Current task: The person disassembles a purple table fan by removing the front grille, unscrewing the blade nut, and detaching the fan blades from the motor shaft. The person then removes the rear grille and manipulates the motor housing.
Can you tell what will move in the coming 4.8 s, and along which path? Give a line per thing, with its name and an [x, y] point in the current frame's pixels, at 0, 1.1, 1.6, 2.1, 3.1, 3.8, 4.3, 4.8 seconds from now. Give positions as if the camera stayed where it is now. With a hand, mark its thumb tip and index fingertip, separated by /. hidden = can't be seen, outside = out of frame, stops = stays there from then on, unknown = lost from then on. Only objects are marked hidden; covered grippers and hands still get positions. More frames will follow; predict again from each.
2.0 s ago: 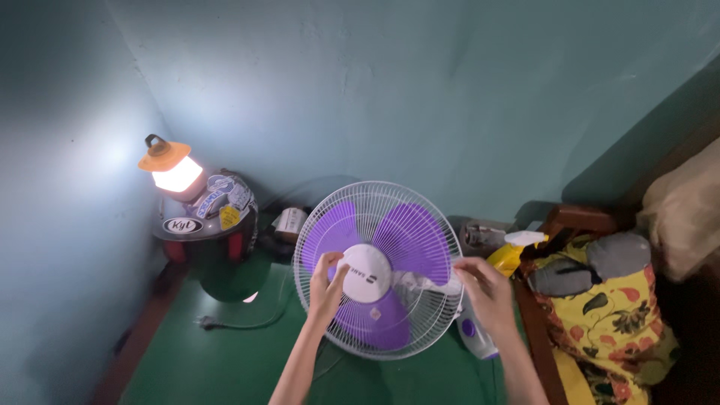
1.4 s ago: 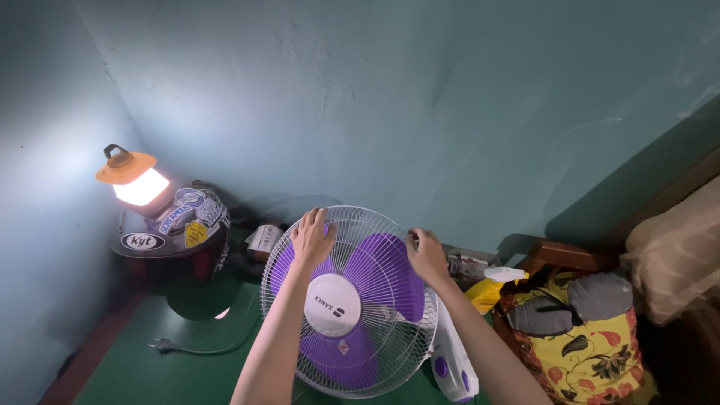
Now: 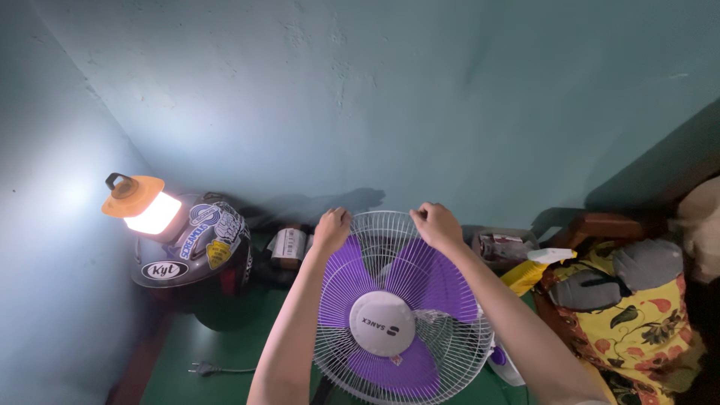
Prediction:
white plastic rim ring: [398, 308] [397, 312] [386, 310] [391, 309] [385, 309] [387, 308] [380, 308] [380, 308]
left hand: [346, 214]/[346, 214] [344, 218]/[345, 216] [322, 236]/[319, 240] [323, 222]/[318, 242] [365, 211]/[355, 218] [374, 214]/[374, 213] [380, 213]/[380, 212] [379, 211]/[379, 214]
right hand: [412, 212]/[422, 218] [396, 215]/[412, 222] [414, 237]/[433, 237] [406, 237]/[434, 234] [406, 243]/[437, 235] [406, 242]/[437, 236] [386, 213]/[408, 233] [391, 214]/[412, 224]

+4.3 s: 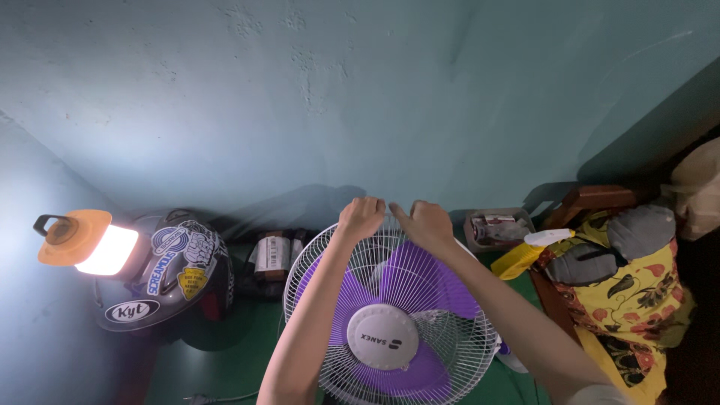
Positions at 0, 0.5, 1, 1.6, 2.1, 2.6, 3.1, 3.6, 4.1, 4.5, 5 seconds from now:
white plastic rim ring: [391, 314] [392, 314] [395, 313] [401, 316] [407, 329] [423, 340] [433, 353] [414, 372] [350, 357] outside outside
left hand: [378, 209]/[378, 207] [377, 207]/[377, 209] [392, 200]/[387, 211] [327, 284]/[308, 263] [324, 283]/[308, 269] [328, 283]/[313, 271] [326, 288]/[316, 283] [297, 326]/[288, 319] outside outside outside
right hand: [389, 211]/[415, 230] [394, 212]/[418, 221] [398, 212]/[413, 219] [399, 208]/[416, 220] [428, 229]/[437, 219] [527, 326]/[533, 298] [549, 333]/[547, 310] [524, 316]/[520, 293] [456, 296]/[450, 275] [355, 331]/[346, 314] [267, 372]/[256, 353]

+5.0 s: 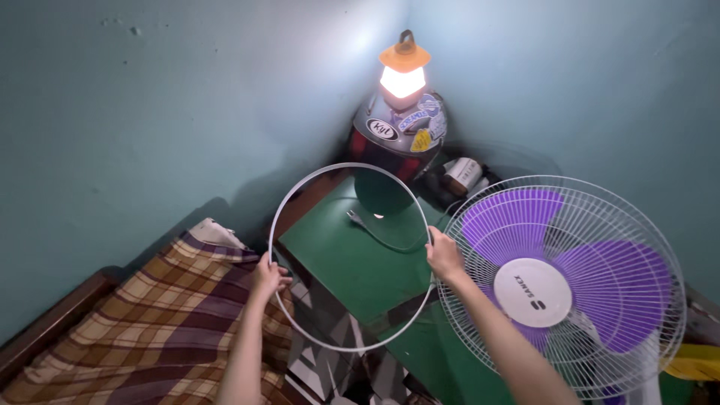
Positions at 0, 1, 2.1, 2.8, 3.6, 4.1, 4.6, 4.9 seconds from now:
white plastic rim ring: [352, 258] [358, 242] stops
front wire grille with white center cap: [532, 292] [532, 292] [541, 304] [535, 300] [522, 291] [505, 284] [481, 283] [450, 288]
left hand: [275, 260]/[276, 250] [311, 250]/[286, 225] [498, 249]/[471, 213] [513, 261]/[478, 226] [497, 260]/[465, 233] [474, 244]/[451, 234] [409, 221]/[438, 243] [350, 213]/[400, 233]
right hand: [429, 244]/[431, 227] [432, 241]/[444, 214] [671, 301]/outside [664, 332]/[706, 347] [634, 329]/[677, 346] [628, 315]/[671, 322] [551, 361]/[579, 358] [500, 389]/[510, 387]

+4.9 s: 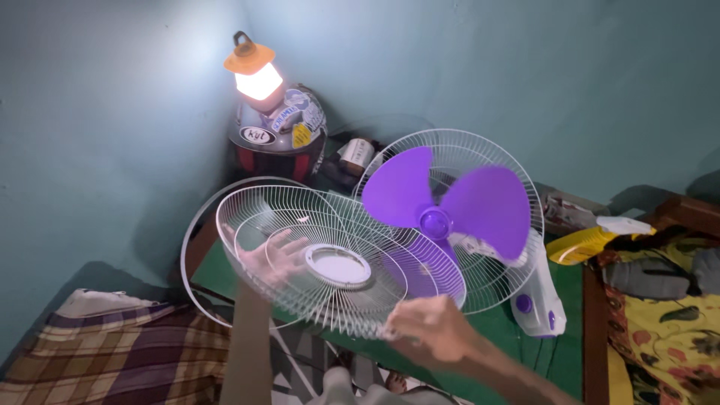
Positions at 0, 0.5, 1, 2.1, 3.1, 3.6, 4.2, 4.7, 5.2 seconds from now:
front wire grille with white center cap: [338, 266] [308, 258] [285, 244] [256, 254] [260, 249] stops
left hand: [224, 231]/[289, 232] [163, 264]/[244, 242] [172, 310]/[211, 258] [178, 317]/[161, 305] [196, 299]/[170, 286] [270, 261]/[253, 243] [412, 244]/[411, 214] [422, 239]/[418, 212] [418, 233]/[415, 220]
right hand: [387, 336]/[392, 330] [380, 340]/[388, 339] [390, 276]/[387, 237] [336, 238]/[338, 224] [335, 242]/[338, 223] [392, 219]/[387, 204] [446, 267]/[450, 256] [432, 280]/[436, 262] [435, 263]/[444, 247]

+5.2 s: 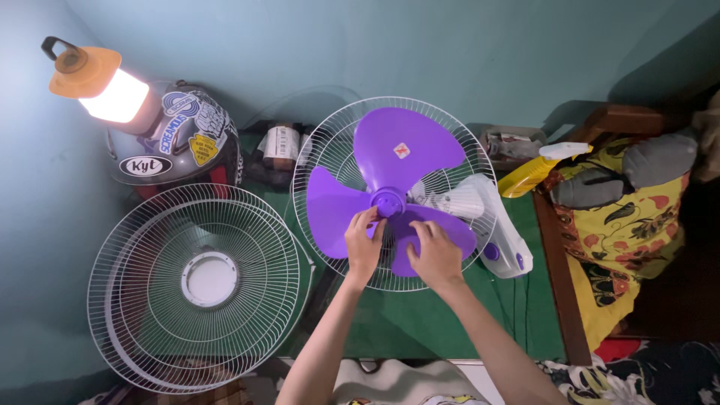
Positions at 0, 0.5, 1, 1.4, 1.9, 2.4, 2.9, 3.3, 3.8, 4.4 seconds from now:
left hand: [383, 219]/[376, 206] [381, 222]/[376, 208] [361, 254]/[363, 255] [348, 254]/[342, 254] [354, 257]/[337, 250] [357, 233]/[349, 230] [364, 196]/[372, 175] [365, 204]/[372, 197] [375, 218]/[376, 210] [382, 224]/[380, 217]
right hand: [410, 246]/[414, 225] [413, 242]/[414, 224] [413, 222]/[408, 213] [407, 224]/[405, 212] [392, 223]/[397, 202] [380, 218]/[401, 200] [387, 223]/[395, 206] [396, 217]/[393, 209] [390, 227]/[401, 209] [388, 223]/[410, 216]

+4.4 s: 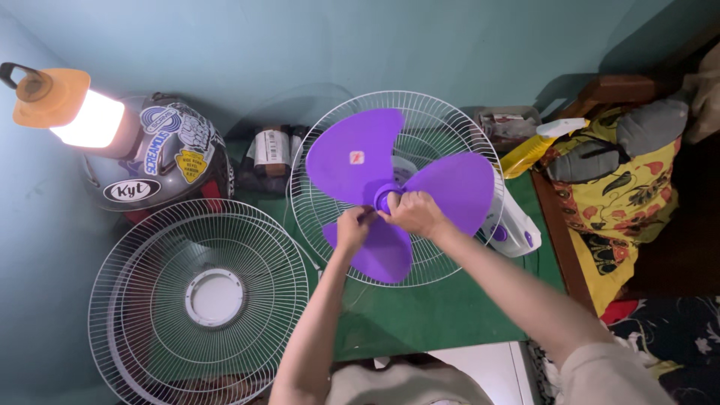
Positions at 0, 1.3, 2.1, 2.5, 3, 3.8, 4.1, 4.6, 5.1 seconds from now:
left hand: [375, 214]/[373, 208] [354, 216]/[348, 208] [345, 218]/[352, 224] [352, 228]/[362, 232] [355, 232]/[363, 235] [347, 207]/[348, 210] [347, 208]/[347, 212] [347, 213]/[349, 216] [349, 217]/[350, 220]
right hand: [381, 212]/[402, 203] [408, 243]/[414, 240] [376, 215]/[380, 199] [377, 218]/[393, 199] [379, 215]/[384, 198] [379, 212]/[384, 194] [386, 227]/[371, 210] [373, 211]/[375, 193] [383, 214]/[368, 200]

